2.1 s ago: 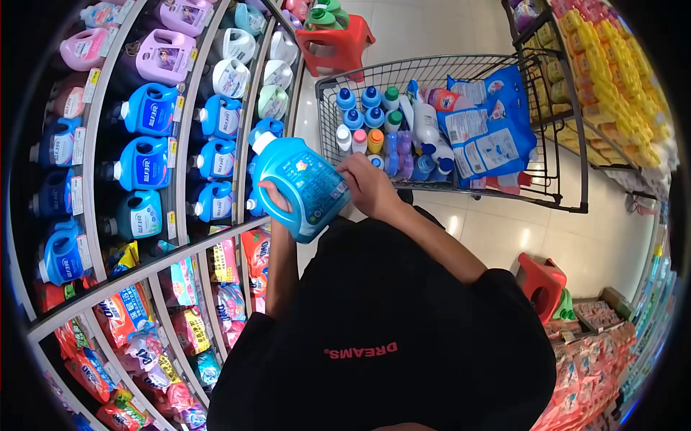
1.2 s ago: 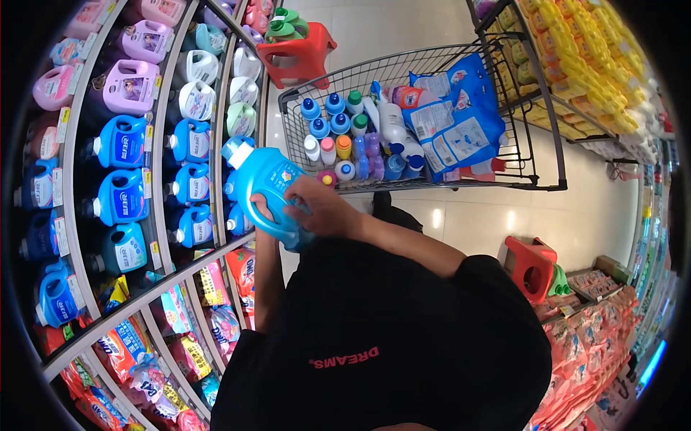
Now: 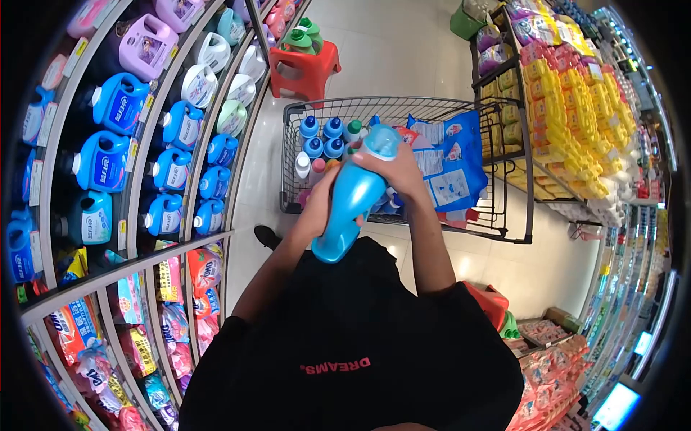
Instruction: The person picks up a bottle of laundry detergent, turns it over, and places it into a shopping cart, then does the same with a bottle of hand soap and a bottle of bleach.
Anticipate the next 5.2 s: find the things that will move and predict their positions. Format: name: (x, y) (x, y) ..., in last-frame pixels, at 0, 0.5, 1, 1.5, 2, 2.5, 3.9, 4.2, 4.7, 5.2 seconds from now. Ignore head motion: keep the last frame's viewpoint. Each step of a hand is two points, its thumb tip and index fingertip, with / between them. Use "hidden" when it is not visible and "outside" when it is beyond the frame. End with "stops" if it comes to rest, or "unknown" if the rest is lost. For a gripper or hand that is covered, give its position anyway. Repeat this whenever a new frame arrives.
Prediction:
teal laundry detergent bottle: (354, 194) (401, 145) (388, 115) (379, 133) (384, 139) (389, 136) stops
metal shopping cart: (402, 165) (402, 165) (402, 165) (402, 165) (402, 165) (402, 165) (408, 164) (404, 166) (411, 163) (417, 158)
left hand: (344, 179)/(359, 167) (300, 211)/(293, 198) (248, 263)/(242, 260) (247, 268)/(243, 268) (256, 250)/(250, 249) (320, 214)/(312, 205) (321, 209)/(313, 211) (321, 210)/(311, 215) (321, 209)/(314, 211) (326, 207)/(317, 208)
right hand: (355, 158)/(361, 149) (417, 120)/(427, 114) (399, 101)/(413, 95) (392, 139)/(407, 126) (406, 159)/(417, 150) (505, 180)/(516, 178) (521, 205)/(525, 214) (521, 205)/(522, 212) (525, 206)/(524, 213) (527, 205)/(525, 214)

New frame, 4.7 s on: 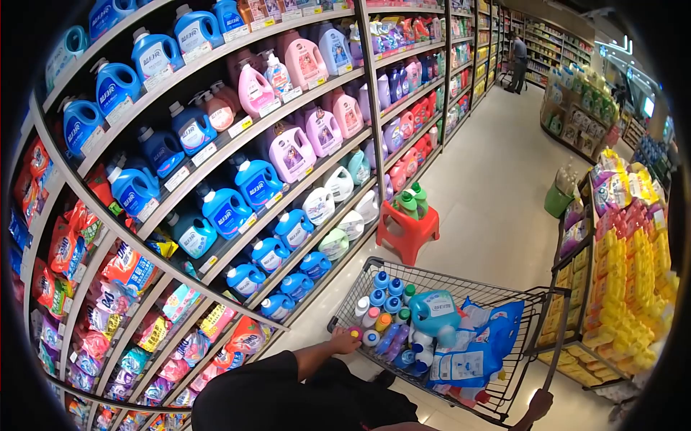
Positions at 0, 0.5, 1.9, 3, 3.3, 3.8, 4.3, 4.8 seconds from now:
white and blue pump soap bottle: (278, 75) (278, 75) (278, 75) (278, 75) (276, 73) (281, 67) (304, 149) (295, 204)
metal shopping cart: (445, 334) (447, 333) (460, 315) stops
left hand: (360, 344)/(355, 344) (364, 344)/(358, 342) (340, 304)/(339, 292) (240, 299)/(246, 305) (244, 284)/(249, 289) (257, 279)/(260, 284) (279, 259)/(281, 267) (273, 209)/(289, 218)
right hand: (544, 390)/(542, 397) (546, 389)/(542, 398) (527, 353)/(535, 363) (274, 78)/(286, 72) (267, 78)/(285, 67) (271, 73)/(287, 59) (308, 139)/(308, 143) (300, 189)/(299, 193)

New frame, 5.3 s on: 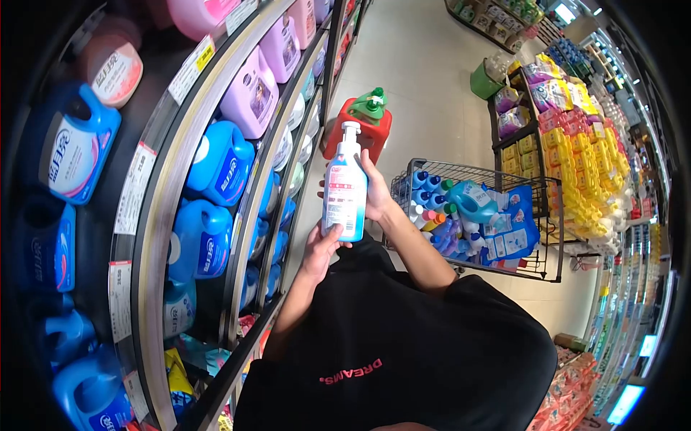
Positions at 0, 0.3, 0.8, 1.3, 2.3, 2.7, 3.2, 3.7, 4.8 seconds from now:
white and blue pump soap bottle: (345, 190) (345, 196) (334, 199) (317, 200) (309, 201) (315, 200) (320, 197) (320, 199) (324, 210)
left hand: (338, 226)/(344, 217) (343, 229)/(344, 224) (330, 231)/(329, 224) (308, 226)/(315, 224) (291, 234)/(312, 222) (301, 232)/(309, 223) (308, 231)/(312, 218) (316, 234)/(311, 220) (336, 246)/(319, 228)
right hand: (369, 150)/(332, 159) (366, 155)/(336, 164) (343, 168)/(328, 175) (315, 179)/(312, 178) (301, 185)/(308, 174) (304, 189)/(315, 174) (307, 190)/(316, 173) (304, 194)/(311, 181) (312, 203)/(315, 184)

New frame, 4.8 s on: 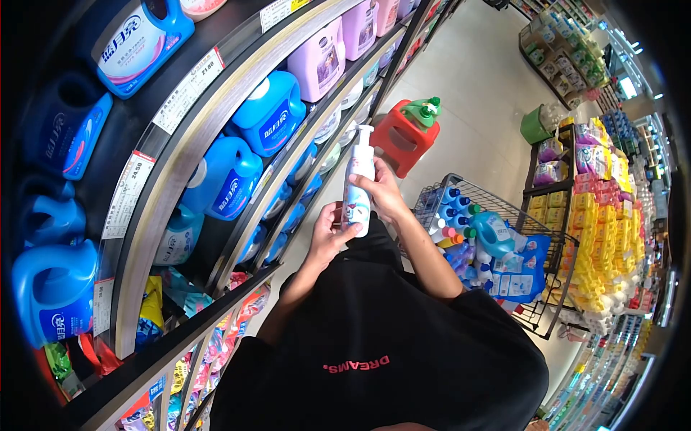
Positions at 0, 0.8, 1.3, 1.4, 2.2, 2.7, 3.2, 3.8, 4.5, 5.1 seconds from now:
white and blue pump soap bottle: (358, 189) (366, 202) (369, 203) (368, 203) (368, 198) (373, 207) (427, 211) (462, 229) (451, 238) (449, 250)
left hand: (361, 226)/(348, 204) (356, 227)/(350, 213) (352, 228)/(347, 209) (351, 228)/(347, 209) (359, 230)/(360, 211) (352, 232)/(346, 209) (361, 225)/(364, 222) (354, 226)/(356, 224) (345, 233)/(347, 232) (340, 248)/(342, 248)
right hand: (352, 177)/(359, 161) (358, 185)/(362, 172) (366, 183)/(365, 172) (366, 183)/(364, 171) (374, 165)/(356, 170) (373, 169)/(359, 178) (412, 198)/(421, 194) (451, 230)/(459, 225) (444, 234)/(455, 239) (449, 252)/(460, 259)

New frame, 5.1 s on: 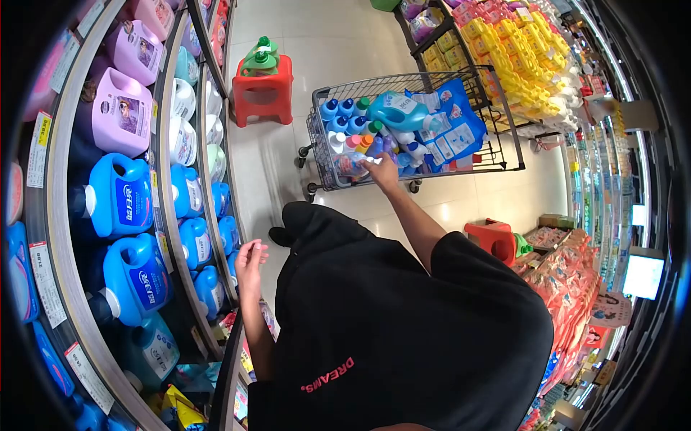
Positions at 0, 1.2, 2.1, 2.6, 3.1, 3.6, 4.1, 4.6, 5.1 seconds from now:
white and blue pump soap bottle: (355, 164) (361, 180) stops
metal shopping cart: (410, 127) (410, 127) (410, 127) (421, 119) (404, 111) (389, 120) (396, 126) (401, 132) (403, 142)
left hand: (258, 244)/(262, 241) (438, 218)/(435, 208) (532, 168)/(540, 159) (523, 156)/(518, 151) (516, 148)/(512, 141) (508, 136)/(501, 132) (515, 136)/(511, 140) (516, 142)/(513, 149) (518, 158)/(515, 170)
right hand: (362, 161)/(379, 158) (454, 234)/(460, 233) (468, 266)/(462, 274) (478, 267)/(471, 272) (502, 256)/(497, 259) (524, 223)/(519, 226) (521, 161)/(519, 165) (513, 110)/(511, 94) (503, 107)/(501, 102)

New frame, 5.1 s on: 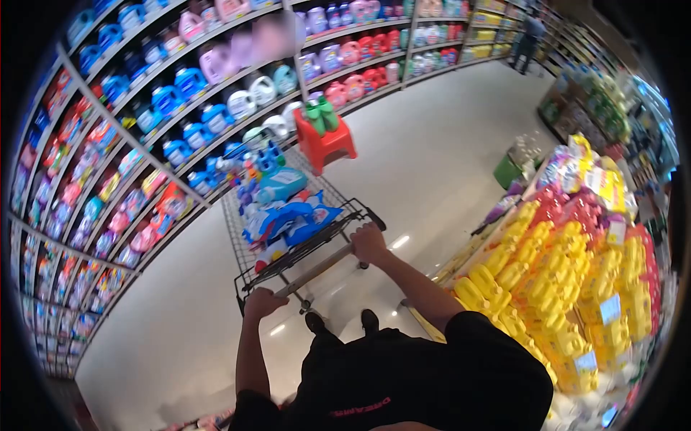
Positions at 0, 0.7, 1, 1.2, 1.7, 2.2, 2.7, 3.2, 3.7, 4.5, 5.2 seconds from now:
metal shopping cart: (289, 215) (259, 232) (253, 235) (247, 239) (240, 244) (229, 254) (211, 268) (191, 292) (176, 315) (158, 327) (151, 344)
left hand: (286, 302)/(271, 305) (259, 322)/(247, 322) (259, 323)/(249, 322) (255, 324)/(249, 321) (252, 329)/(247, 326) (246, 337)/(243, 334) (240, 348)/(237, 347) (235, 360)/(235, 360) (229, 370)/(230, 371) (216, 363)/(218, 367) (203, 367)/(205, 371)
right hand: (353, 250)/(357, 244) (334, 280)/(338, 275) (332, 280)/(338, 272) (332, 278)/(336, 271) (326, 279)/(330, 272) (315, 282)/(319, 275) (297, 287)/(300, 280) (273, 291)/(276, 283) (246, 291)/(249, 287) (204, 286)/(205, 283) (179, 300)/(177, 298)

